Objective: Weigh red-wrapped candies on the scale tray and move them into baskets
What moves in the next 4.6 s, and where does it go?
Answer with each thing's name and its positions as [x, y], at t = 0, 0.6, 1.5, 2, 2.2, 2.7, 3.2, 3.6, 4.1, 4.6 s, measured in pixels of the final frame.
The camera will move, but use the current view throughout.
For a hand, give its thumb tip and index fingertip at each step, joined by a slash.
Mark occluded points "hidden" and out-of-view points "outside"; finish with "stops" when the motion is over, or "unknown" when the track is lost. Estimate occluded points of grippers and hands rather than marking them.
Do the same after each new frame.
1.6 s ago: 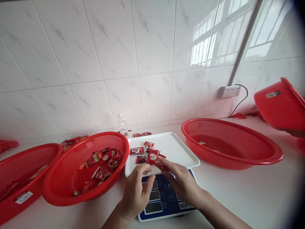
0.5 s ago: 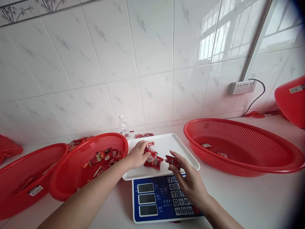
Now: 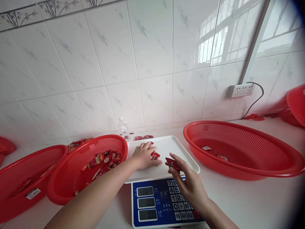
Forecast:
bunch of red-wrapped candies: [153, 153] [154, 152] hidden hidden [127, 167] [138, 164] [143, 155] [150, 150] [194, 132] [225, 155]
small red-wrapped candy: [173, 164] [172, 164] [171, 165] [169, 165] [169, 165] [169, 164] [168, 167] [167, 170] hidden hidden
right hand: [172, 168]/[168, 154] [172, 167]/[168, 155] [169, 168]/[166, 155] [168, 169]/[164, 156] [168, 168]/[164, 157] [169, 169]/[165, 156] [167, 171]/[162, 159] [166, 173]/[161, 161] [168, 174]/[164, 176] [168, 178]/[166, 182]

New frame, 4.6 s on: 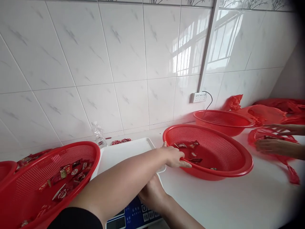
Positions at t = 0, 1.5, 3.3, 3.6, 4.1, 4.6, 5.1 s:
bunch of red and orange wrapped candies: hidden hidden [87, 175] [76, 164] [105, 153] [120, 165] [118, 163]
left hand: [195, 169]/[180, 164] [76, 194]/[78, 185] [90, 177]/[90, 172] [78, 169]/[82, 165] [108, 153]/[112, 148] [118, 172]/[122, 155] [105, 164]/[111, 163]
right hand: [135, 181]/[133, 186] [134, 177]/[131, 169] [134, 178]/[132, 169] [134, 177]/[131, 170] [134, 176]/[131, 168] [136, 173]/[133, 163] [135, 173]/[132, 164]

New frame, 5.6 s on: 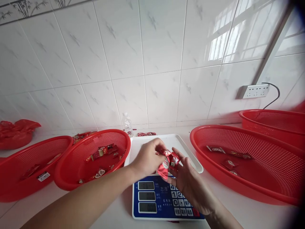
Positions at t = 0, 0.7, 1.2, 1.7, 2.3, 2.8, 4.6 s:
small red-wrapped candy: [173, 164] [181, 165] [181, 165] [179, 165] [182, 163] [172, 180] hidden
bunch of red and orange wrapped candies: [149, 151] [150, 148] [150, 148] [156, 154] [150, 152] stops
flat red candy packet: [164, 168] [188, 177] [186, 177] [183, 175] [183, 174] [170, 197] hidden
left hand: [163, 156]/[166, 152] [178, 158]/[178, 162] [152, 141]/[151, 147] [165, 165]/[157, 148] [159, 146]/[158, 139] [162, 201]/[161, 171] unknown
right hand: [185, 155]/[170, 150] [180, 160]/[173, 148] [178, 160]/[173, 152] [177, 159]/[175, 153] [178, 158]/[176, 152] [165, 181]/[159, 172] [158, 214]/[153, 178]

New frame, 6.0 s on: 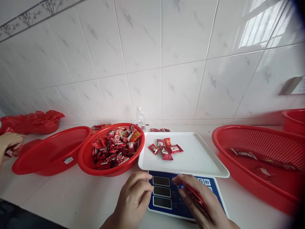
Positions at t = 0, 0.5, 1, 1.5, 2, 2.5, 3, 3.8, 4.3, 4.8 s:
small red-wrapped candy: [193, 194] [195, 193] [196, 191] [197, 192] [193, 187] [189, 189] [174, 162] [159, 154] stops
bunch of red and orange wrapped candies: [165, 149] [172, 149] [172, 145] [97, 118] hidden hidden hidden hidden hidden hidden
flat red candy packet: [198, 200] [207, 207] [213, 204] hidden hidden hidden [182, 166] [167, 149] stops
bunch of red candies with a red-yellow packet: hidden hidden hidden hidden hidden hidden hidden hidden [118, 146] [128, 146]
left hand: [145, 185]/[151, 192] [183, 158]/[175, 139] [177, 147]/[172, 146] [103, 117]/[99, 121] unknown
right hand: [183, 193]/[177, 176] [183, 189]/[176, 175] [186, 189]/[179, 174] [185, 190]/[179, 173] [183, 189]/[178, 172] [181, 186]/[187, 158] [184, 178]/[190, 154] [183, 178]/[185, 156] [182, 178]/[182, 157] [181, 178]/[181, 157]

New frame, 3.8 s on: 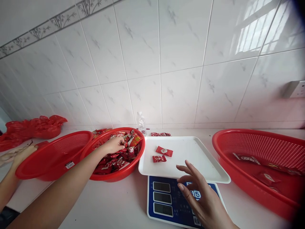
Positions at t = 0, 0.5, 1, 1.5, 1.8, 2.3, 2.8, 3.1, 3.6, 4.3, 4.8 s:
bunch of red candies with a red-yellow packet: hidden [119, 150] [129, 150] [144, 144] [157, 160] [159, 158] [159, 158] [159, 158] [168, 157] [172, 158] [165, 157]
left hand: [124, 147]/[124, 145] [119, 152]/[121, 149] [131, 150]/[129, 152] [147, 138]/[143, 142] [163, 149]/[161, 144] [159, 144]/[160, 137] [136, 142]/[136, 133] [157, 146]/[158, 134] [177, 152]/[174, 145] [180, 162]/[177, 149] [163, 143]/[165, 140]
right hand: [183, 183]/[185, 160] [182, 184]/[181, 161] [181, 183]/[180, 161] [182, 184]/[180, 162] [181, 183]/[180, 162] [181, 184]/[180, 163] stops

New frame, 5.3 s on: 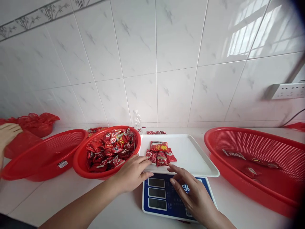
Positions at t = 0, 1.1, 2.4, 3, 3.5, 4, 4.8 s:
bunch of red candies with a red-yellow packet: [160, 154] [162, 146] [160, 153] [180, 157] [181, 154] [161, 139] hidden
left hand: [152, 173]/[154, 164] [168, 141]/[163, 140] [162, 153]/[157, 145] [184, 160]/[180, 145] [185, 157]/[177, 152] [166, 131]/[162, 132] unknown
right hand: [174, 178]/[167, 166] [172, 183]/[167, 173] [173, 181]/[165, 172] [173, 181]/[164, 172] [174, 182]/[164, 172] [174, 182]/[165, 173] [172, 184]/[165, 174]

